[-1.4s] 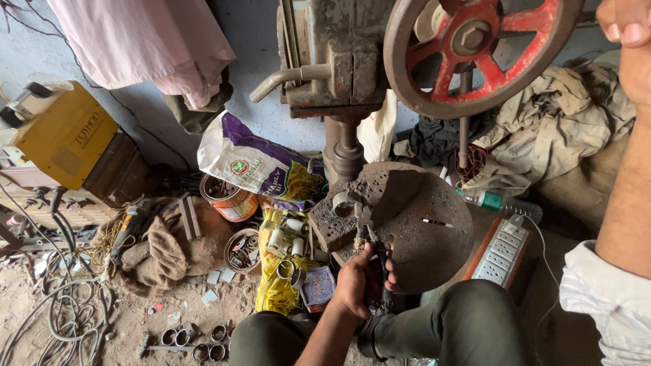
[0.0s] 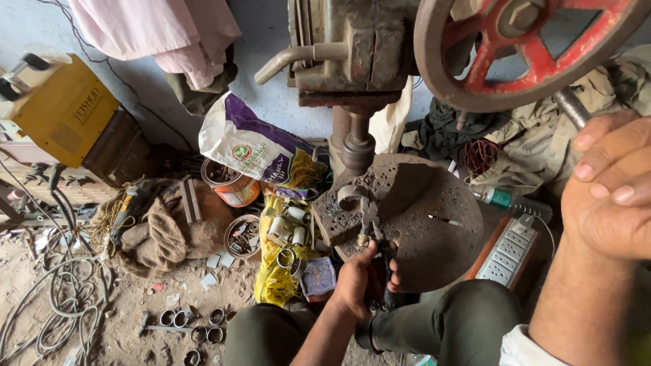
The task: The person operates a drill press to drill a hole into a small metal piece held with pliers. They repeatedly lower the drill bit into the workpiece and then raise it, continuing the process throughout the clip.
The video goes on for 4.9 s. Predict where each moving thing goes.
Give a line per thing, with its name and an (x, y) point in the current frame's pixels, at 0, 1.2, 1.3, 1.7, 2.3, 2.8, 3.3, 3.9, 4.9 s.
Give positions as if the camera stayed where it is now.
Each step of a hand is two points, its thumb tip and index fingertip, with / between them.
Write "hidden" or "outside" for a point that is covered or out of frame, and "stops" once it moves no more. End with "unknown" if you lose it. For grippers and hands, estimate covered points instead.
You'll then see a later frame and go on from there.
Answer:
right hand: outside/(617, 199) (640, 222)/(610, 204) (643, 219)/(608, 205) (643, 218)/(610, 204) (650, 223)/(603, 208) outside/(605, 208) (646, 221)/(603, 209) (650, 223)/(603, 208) (649, 227)/(601, 211)

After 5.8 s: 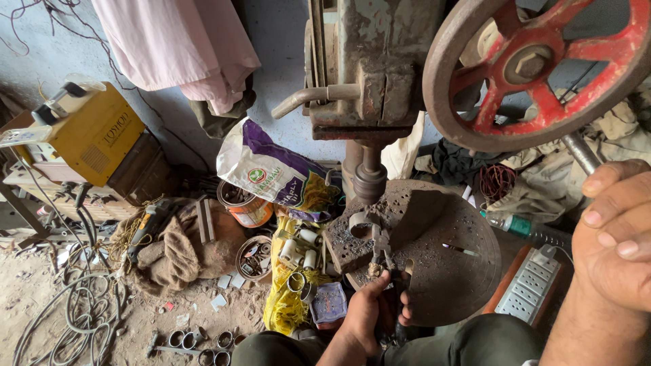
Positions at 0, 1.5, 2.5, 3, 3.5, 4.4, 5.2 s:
steel drill press feed lever: (583, 155) (581, 155) hidden hidden (588, 158) (604, 155) (618, 140)
left hand: (385, 272)/(404, 286) (385, 272)/(403, 283) (390, 278)/(411, 284) (393, 275)/(412, 283) (387, 274)/(406, 287) (389, 274)/(408, 282) (386, 264)/(402, 268)

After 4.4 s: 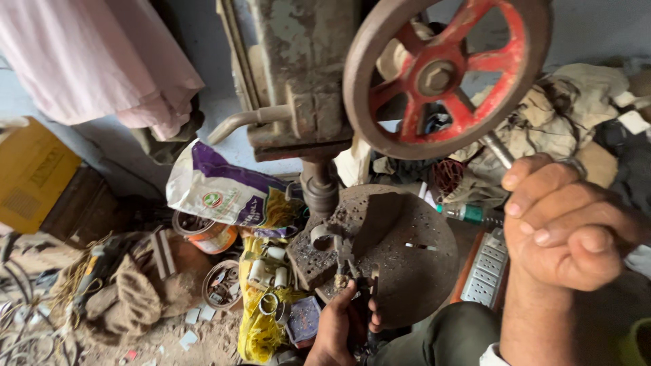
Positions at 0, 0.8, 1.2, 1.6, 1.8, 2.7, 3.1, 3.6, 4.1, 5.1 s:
steel drill press feed lever: (501, 153) (503, 141) (501, 137) (507, 137) (512, 139) (488, 155) (492, 160) (492, 159) stops
dark-handled pliers: (349, 272) (344, 264) (340, 260) (347, 266) (348, 267) (340, 273) (346, 274) stops
left hand: (351, 282)/(370, 287) (348, 273)/(365, 274) (344, 269)/(361, 271) (350, 272)/(367, 279) (351, 273)/(368, 279) (346, 278)/(362, 284) (348, 280)/(368, 283) stops
right hand: (592, 233)/(549, 234) (583, 207)/(540, 221) (574, 184)/(537, 208) (573, 195)/(538, 214) (570, 207)/(533, 218) (569, 219)/(534, 225) (574, 213)/(537, 229) (577, 221)/(538, 230) (577, 224)/(543, 235) (578, 220)/(544, 232)

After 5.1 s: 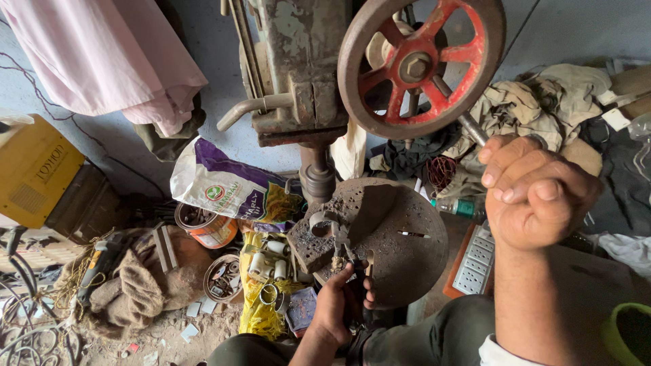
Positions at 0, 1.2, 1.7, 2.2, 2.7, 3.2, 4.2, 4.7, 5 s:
steel drill press feed lever: (475, 131) (475, 133) (474, 131) (474, 131) (474, 131) (470, 133) (481, 135) (481, 137) (485, 141)
right hand: (546, 184)/(519, 200) (546, 186)/(520, 203) (547, 185)/(517, 200) (545, 184)/(519, 201) (545, 186)/(520, 201) (554, 185)/(517, 201) (574, 200)/(524, 211) (569, 200)/(524, 212) (573, 212)/(526, 219)

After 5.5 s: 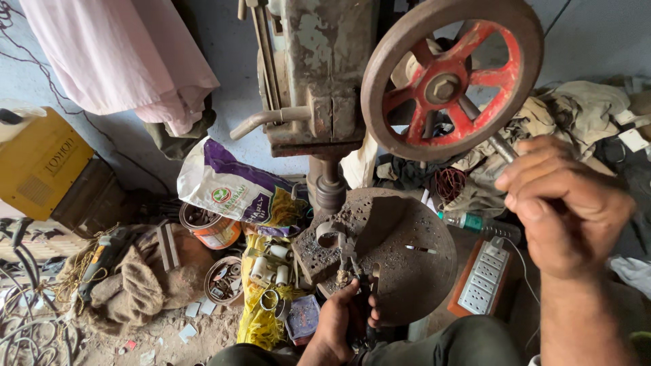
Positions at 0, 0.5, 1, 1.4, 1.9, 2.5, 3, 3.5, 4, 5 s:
right hand: (542, 205)/(529, 215) (531, 209)/(523, 225) (532, 210)/(529, 227) (539, 211)/(527, 228) (539, 216)/(527, 226) (540, 216)/(526, 223) (538, 214)/(522, 224) stops

